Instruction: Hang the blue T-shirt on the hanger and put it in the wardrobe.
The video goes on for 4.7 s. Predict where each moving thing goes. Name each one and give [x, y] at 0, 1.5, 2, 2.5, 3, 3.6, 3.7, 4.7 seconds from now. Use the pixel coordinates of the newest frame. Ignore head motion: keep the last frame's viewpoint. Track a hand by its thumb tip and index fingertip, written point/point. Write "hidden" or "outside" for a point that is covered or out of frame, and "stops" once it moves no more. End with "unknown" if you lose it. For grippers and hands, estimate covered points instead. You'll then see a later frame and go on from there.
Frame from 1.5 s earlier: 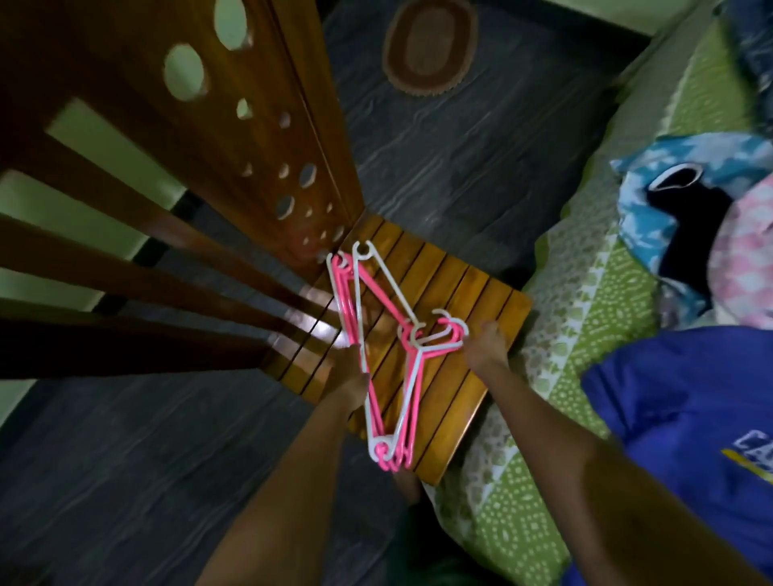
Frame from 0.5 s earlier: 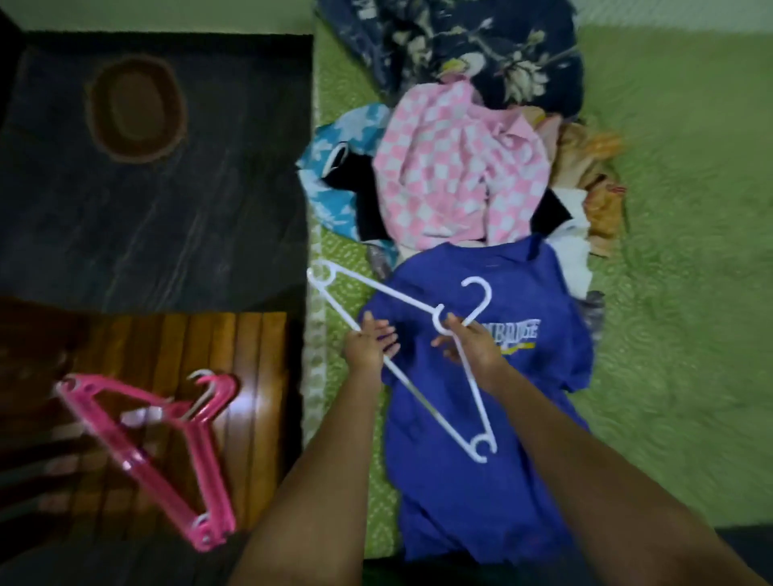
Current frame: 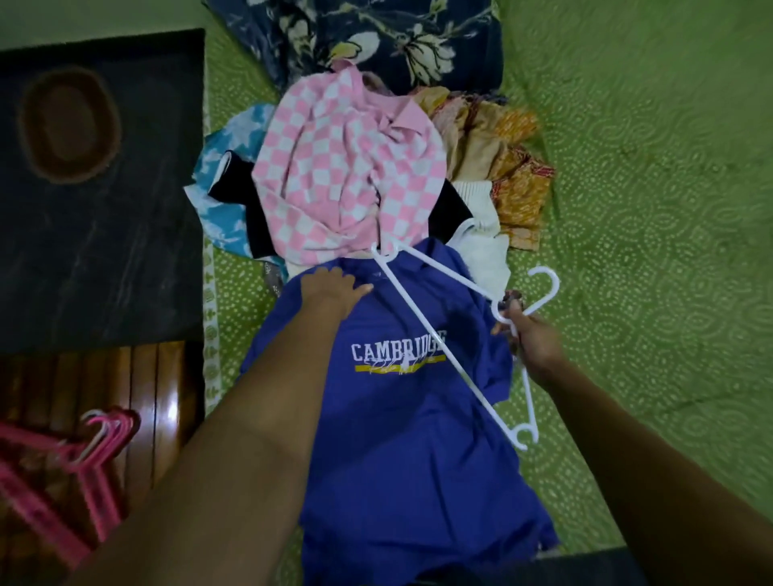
white plastic hanger: [477, 338] [403, 291] [496, 316] [592, 395] hidden hidden hidden hidden
blue Cambridge T-shirt: [405, 417] [413, 464] [438, 572] outside hidden hidden hidden hidden
left hand: [362, 290]/[347, 279] [361, 312]/[347, 324] [464, 434]/[454, 388] outside unknown
right hand: [509, 303]/[496, 323] [422, 278]/[446, 260] [405, 528]/[420, 491] outside unknown

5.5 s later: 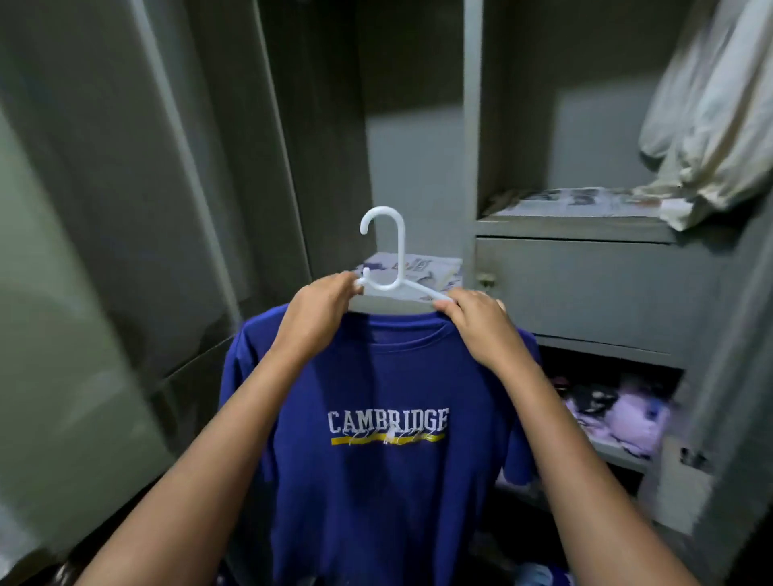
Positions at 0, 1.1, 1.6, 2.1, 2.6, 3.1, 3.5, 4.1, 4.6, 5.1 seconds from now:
white plastic hanger: [399, 288] outside outside outside outside stops
blue Cambridge T-shirt: [380, 447] [587, 245] [703, 87] [712, 49] [718, 65] [659, 80] [707, 52] [632, 52] [610, 58] [610, 58]
left hand: [353, 286]/[349, 297] [473, 50]/[460, 26] outside outside [522, 8]/outside [504, 88]/[471, 36] [505, 90]/[475, 40] [495, 98]/[465, 54] [421, 231]/[422, 233] [535, 445]/[569, 403]
right hand: [439, 299]/[450, 316] outside outside outside outside [581, 202]/[607, 212] [595, 140]/[606, 143] [578, 160]/[582, 176] [530, 256]/[578, 261] outside

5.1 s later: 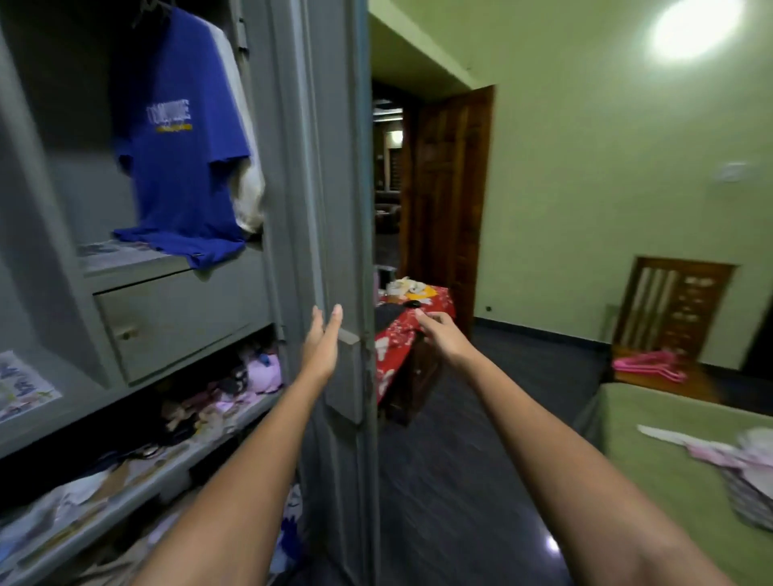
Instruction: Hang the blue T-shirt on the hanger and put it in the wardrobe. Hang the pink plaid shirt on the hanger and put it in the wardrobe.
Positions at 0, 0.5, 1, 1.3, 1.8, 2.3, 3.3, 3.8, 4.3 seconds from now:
pink and white checkered shirt: [719, 455] [719, 455] [719, 455] [719, 455] [719, 455] [719, 455] [719, 455] [719, 455] outside
left hand: [345, 307]/[325, 304] [533, 271]/[513, 270] [534, 210]/[525, 216] [537, 212]/[530, 218] [562, 194]/[557, 197] [640, 197]/[643, 197] outside outside outside
right hand: [419, 309]/[430, 317] [630, 294]/[636, 306] [605, 239]/[619, 245] [598, 237]/[611, 245] [609, 208]/[618, 214] [694, 208]/[716, 214] outside outside outside

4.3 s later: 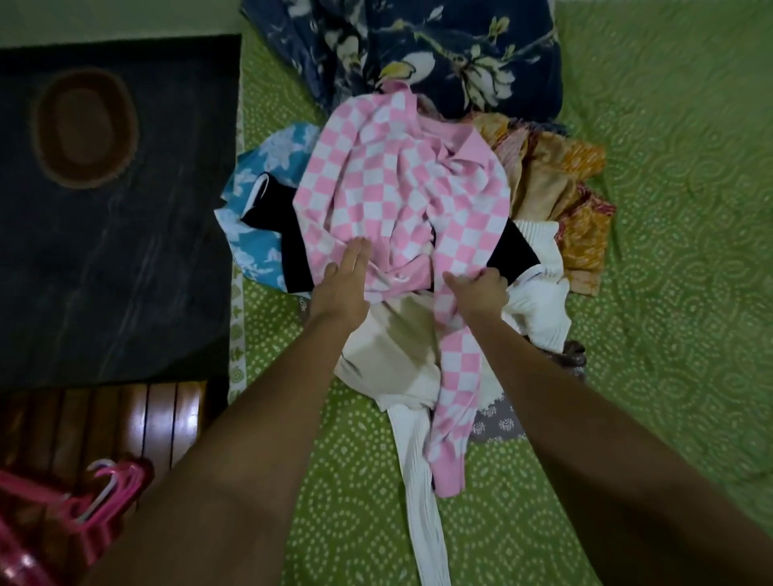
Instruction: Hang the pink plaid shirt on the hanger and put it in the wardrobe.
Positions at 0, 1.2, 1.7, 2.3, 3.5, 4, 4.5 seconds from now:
pink and white checkered shirt: [405, 205] [402, 427] [402, 424] [400, 491] [433, 415] stops
pink plastic hanger: [54, 520] [54, 520] [54, 520] [54, 520] [54, 520] [54, 520] [93, 532]
left hand: [362, 299]/[364, 244] [375, 381]/[385, 351] [346, 342]/[350, 335] outside [291, 496]/[226, 398] outside outside
right hand: [446, 276]/[477, 279] [472, 385]/[489, 382] [513, 393]/[512, 370] outside outside/[757, 404] [39, 563]/[117, 496] [100, 494]/[126, 485]

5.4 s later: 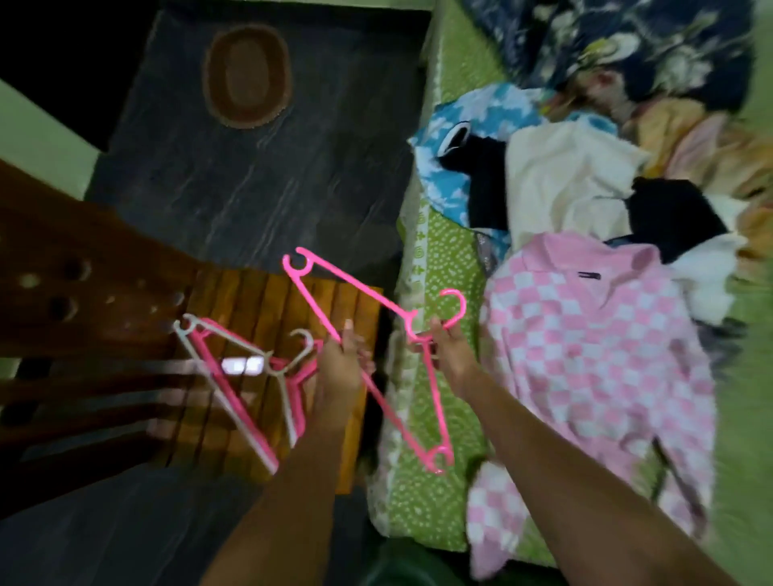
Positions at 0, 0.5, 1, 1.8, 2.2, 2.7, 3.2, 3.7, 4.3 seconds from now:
pink and white checkered shirt: [592, 356] [592, 356] [585, 366] [624, 378] [665, 398] [762, 514] outside outside outside
pink plastic hanger: [386, 350] [702, 316] [681, 308] [699, 274] outside outside hidden hidden hidden
left hand: [347, 322]/[362, 344] [587, 271]/[564, 260] [542, 266]/[542, 245] [639, 279]/[617, 271] [734, 303]/[709, 294] outside unknown
right hand: [430, 321]/[424, 326] [743, 301]/[748, 316] [705, 277]/[704, 291] [716, 248]/[709, 253] [730, 347]/[698, 298] outside outside outside unknown

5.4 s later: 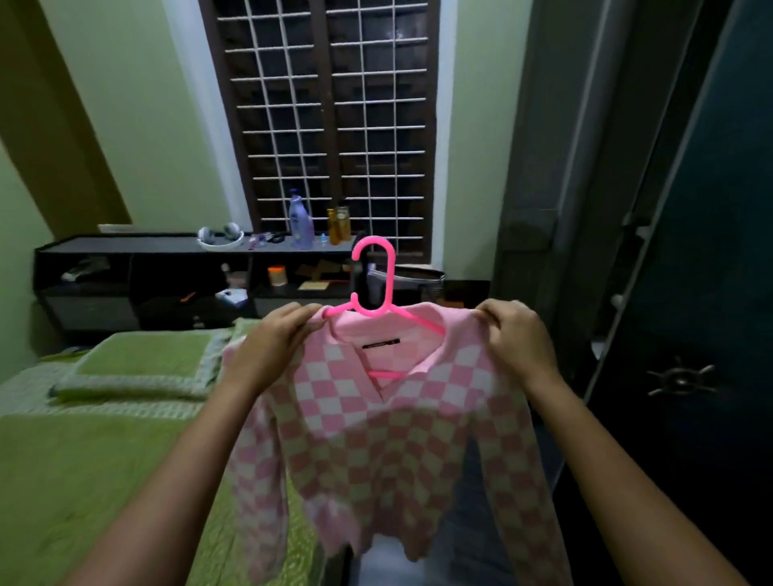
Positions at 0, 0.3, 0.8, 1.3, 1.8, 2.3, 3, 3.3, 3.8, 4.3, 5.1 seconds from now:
pink and white checkered shirt: [386, 435] [393, 332] [426, 277] [487, 268] [556, 243] [612, 236] [732, 147] outside outside outside outside
pink plastic hanger: [386, 329] [418, 271] [451, 229] [514, 220] [596, 216] [656, 186] [697, 23] outside outside outside outside
left hand: [319, 323]/[322, 307] [357, 247]/[361, 238] [414, 214]/[395, 203] [468, 231]/[460, 236] [545, 191]/[539, 203] [616, 180]/[620, 179] outside outside outside outside outside
right hand: [486, 314]/[476, 319] [486, 261]/[492, 265] [490, 229]/[494, 237] [547, 219]/[551, 229] [638, 221]/[635, 219] [698, 200]/[705, 196] outside outside outside outside outside

